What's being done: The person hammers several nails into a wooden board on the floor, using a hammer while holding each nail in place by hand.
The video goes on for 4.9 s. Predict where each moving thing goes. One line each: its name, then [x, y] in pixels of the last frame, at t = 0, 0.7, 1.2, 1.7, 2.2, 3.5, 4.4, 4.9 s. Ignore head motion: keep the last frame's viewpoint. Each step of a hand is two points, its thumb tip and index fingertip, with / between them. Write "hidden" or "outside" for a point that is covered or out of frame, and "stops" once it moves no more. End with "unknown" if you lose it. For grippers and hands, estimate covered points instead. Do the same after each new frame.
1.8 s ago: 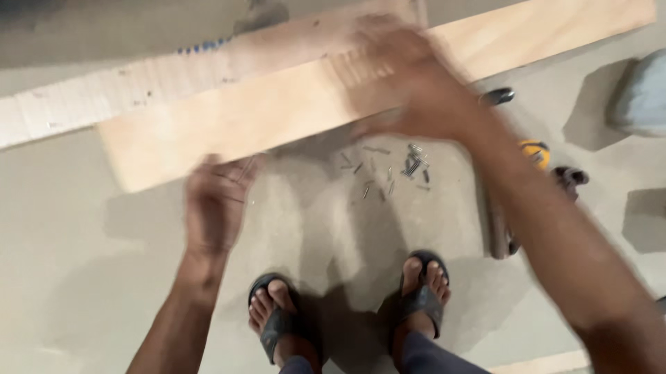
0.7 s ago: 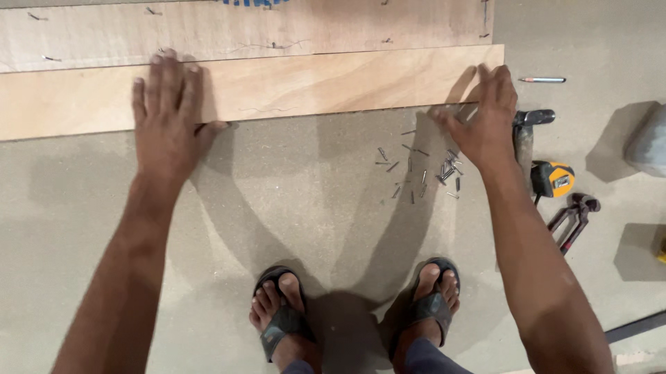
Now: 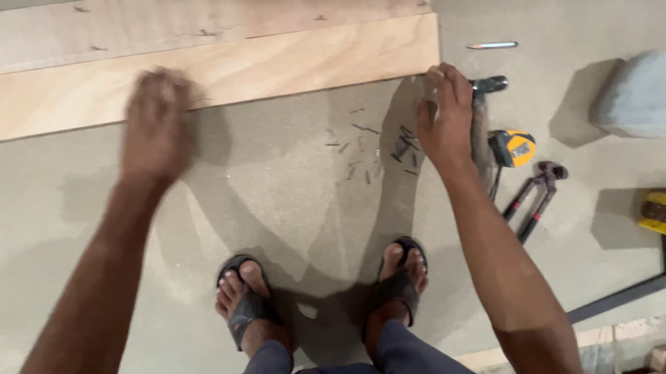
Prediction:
ball-peen hammer: [481, 135] [469, 130] [434, 126] [425, 120] [425, 117] [451, 65] [521, 75] [438, 97]
steel nail: hidden [355, 108] [355, 80] [355, 50] [356, 18] [366, 23] stops
left hand: [191, 117]/[180, 78] [349, 118]/[352, 107] [324, 67]/[324, 55] [320, 68]/[320, 60] [356, 30]/[352, 20] [365, 29]/[363, 21] [345, 27]/[354, 14] [341, 73]/[354, 63]
right hand: [426, 104]/[431, 71] [467, 148]/[476, 138] [431, 127]/[441, 94] [422, 115]/[431, 82] [419, 120]/[427, 92] [444, 109]/[463, 85] [446, 114]/[450, 110] [422, 125]/[422, 133]

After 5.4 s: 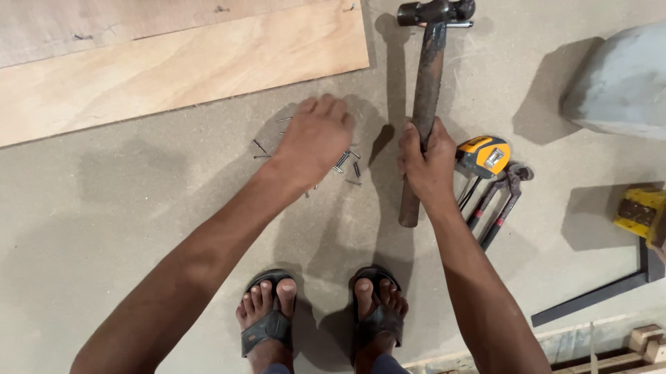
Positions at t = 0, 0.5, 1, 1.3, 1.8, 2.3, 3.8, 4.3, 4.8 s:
ball-peen hammer: [426, 96] [425, 93] [424, 98] [423, 101] [405, 114] [424, 114] [429, 133] [430, 132] [421, 123]
steel nail: hidden [354, 67] [356, 49] [352, 48] [351, 52] [363, 60] stops
left hand: [326, 143]/[333, 129] [347, 77]/[355, 71] [355, 51]/[355, 46] [353, 53]/[351, 46] [352, 62]/[353, 49] [330, 90]/[332, 77] [292, 197]/[275, 179] [343, 137]/[357, 116] [321, 110]/[323, 100]
right hand: [406, 124]/[406, 130] [407, 122]/[409, 132] [407, 124]/[409, 132] [411, 136]/[418, 139] [402, 157]/[419, 150] [417, 151]/[432, 141] [414, 159]/[415, 162] [414, 157]/[418, 165] [407, 150]/[411, 154]

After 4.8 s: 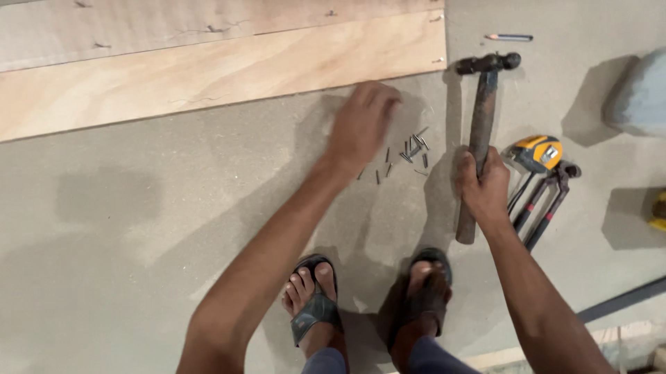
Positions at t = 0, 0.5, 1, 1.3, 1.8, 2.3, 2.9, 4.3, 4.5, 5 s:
ball-peen hammer: [481, 130] [442, 139] [427, 141] [421, 139] [414, 124] [408, 103] [385, 94] [431, 97] [433, 102] [463, 114]
left hand: [396, 113]/[398, 105] [315, 43]/[313, 40] [316, 44]/[314, 41] [318, 42]/[315, 39] [318, 42]/[315, 39] [320, 43]/[315, 38] [321, 48]/[317, 40] [332, 103]/[338, 92] [353, 121]/[359, 113] [408, 136]/[417, 127]
right hand: [466, 154]/[468, 158] [425, 171]/[423, 170] [414, 171]/[412, 170] [407, 171]/[405, 175] [404, 158]/[406, 161] [400, 141]/[405, 141] [386, 128]/[399, 121] [418, 109]/[423, 117] [422, 117]/[424, 125] [448, 127]/[450, 135]

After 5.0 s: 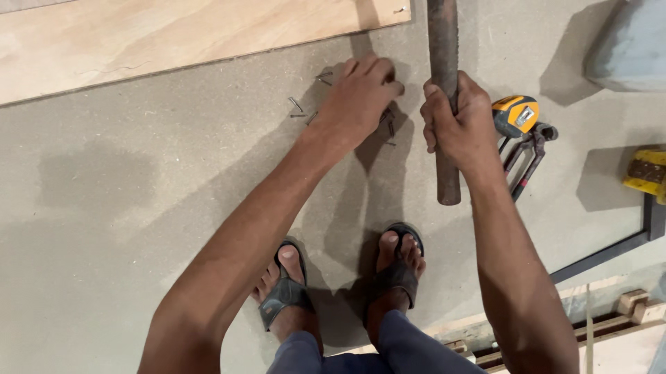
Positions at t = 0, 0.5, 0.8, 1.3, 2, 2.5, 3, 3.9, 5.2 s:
narrow light plywood plank: [182, 30] [182, 30] [182, 30] [182, 30] [182, 30] [182, 30] [182, 30] [103, 10] outside
wide plywood board with blue markings: [26, 4] [26, 4] [26, 4] [26, 4] [26, 4] hidden hidden outside outside
ball-peen hammer: [444, 71] [438, 67] [415, 66] [390, 67] [356, 64] [376, 61] [403, 69] [439, 89] [450, 84]
steel nail: hidden hidden [282, 11] [289, 15] [293, 24] [467, 5] stops
left hand: [385, 99]/[394, 88] [363, 100]/[371, 89] [280, 18]/[281, 14] [285, 19]/[282, 10] [287, 28]/[283, 17] [240, 22]/outside [268, 32]/[280, 13] [141, 70]/outside [324, 48]/outside
right hand: [428, 86]/[430, 95] [425, 95]/[427, 106] [404, 98]/[405, 107] [386, 107]/[385, 114] [361, 111]/[376, 100] [364, 122]/[381, 106] [393, 101]/[399, 103] [421, 123]/[419, 128] [430, 116]/[428, 123]

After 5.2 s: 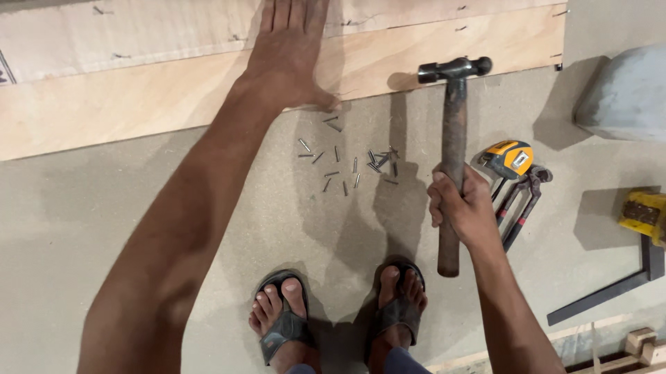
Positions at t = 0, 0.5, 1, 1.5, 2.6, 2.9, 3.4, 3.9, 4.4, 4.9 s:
narrow light plywood plank: [297, 73] [298, 94] stops
wide plywood board with blue markings: [245, 22] [270, 32] stops
ball-peen hammer: [454, 145] [445, 122] [446, 120] [446, 120] [445, 122] [445, 122] [444, 124] [445, 123] [445, 121] [434, 114]
steel nail: hidden hidden hidden hidden hidden hidden hidden [350, 108] [352, 43] [349, 40]
left hand: [336, 113]/outside [380, 151]/[378, 150] [390, 169]/[399, 158] [371, 163]/[369, 156] [314, 168]/[314, 151] [304, 167]/[310, 153] [310, 181]/[306, 161] [352, 110]/[349, 107] [347, 46]/[345, 49] [347, 45]/[344, 41]
right hand: [436, 174]/[434, 179] [436, 141]/[431, 148] [436, 141]/[432, 149] [436, 143]/[432, 149] [434, 140]/[431, 147] [435, 139]/[431, 147] [433, 141]/[431, 147] [435, 143]/[432, 148] [437, 151]/[429, 149] [434, 153]/[445, 137]

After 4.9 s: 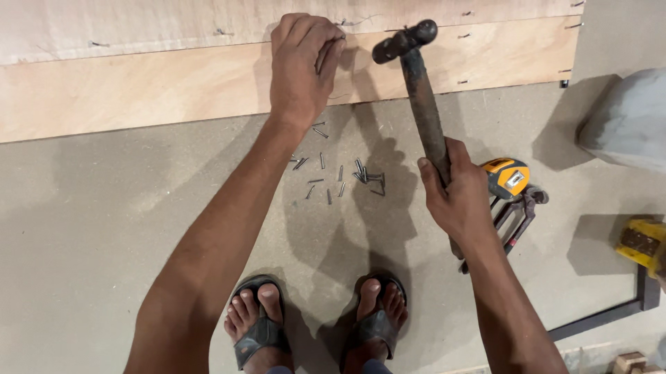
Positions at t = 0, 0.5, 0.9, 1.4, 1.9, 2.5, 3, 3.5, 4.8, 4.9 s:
ball-peen hammer: [427, 119] [399, 101] [394, 107] [396, 87] [431, 102] [442, 110] [441, 110] [442, 110] [498, 161] [512, 198]
steel nail: [342, 36] [340, 44] [339, 50] [346, 50] stops
left hand: [342, 42]/[340, 37] [339, 56]/[339, 45] [341, 55]/[340, 51] [296, 58]/[317, 14] [306, 52]/[317, 14] [361, 169]/[369, 166] [349, 91]/[350, 86] [348, 84]/[347, 81] [337, 89]/[345, 86] [322, 81]/[339, 70]
right hand: [423, 159]/[436, 143] [401, 148]/[415, 130] [397, 155]/[411, 146] [399, 140]/[414, 128] [416, 135]/[417, 138] [427, 130]/[427, 136] [425, 132]/[425, 136] [426, 131]/[425, 134] [443, 214]/[458, 202] [426, 201]/[432, 207]

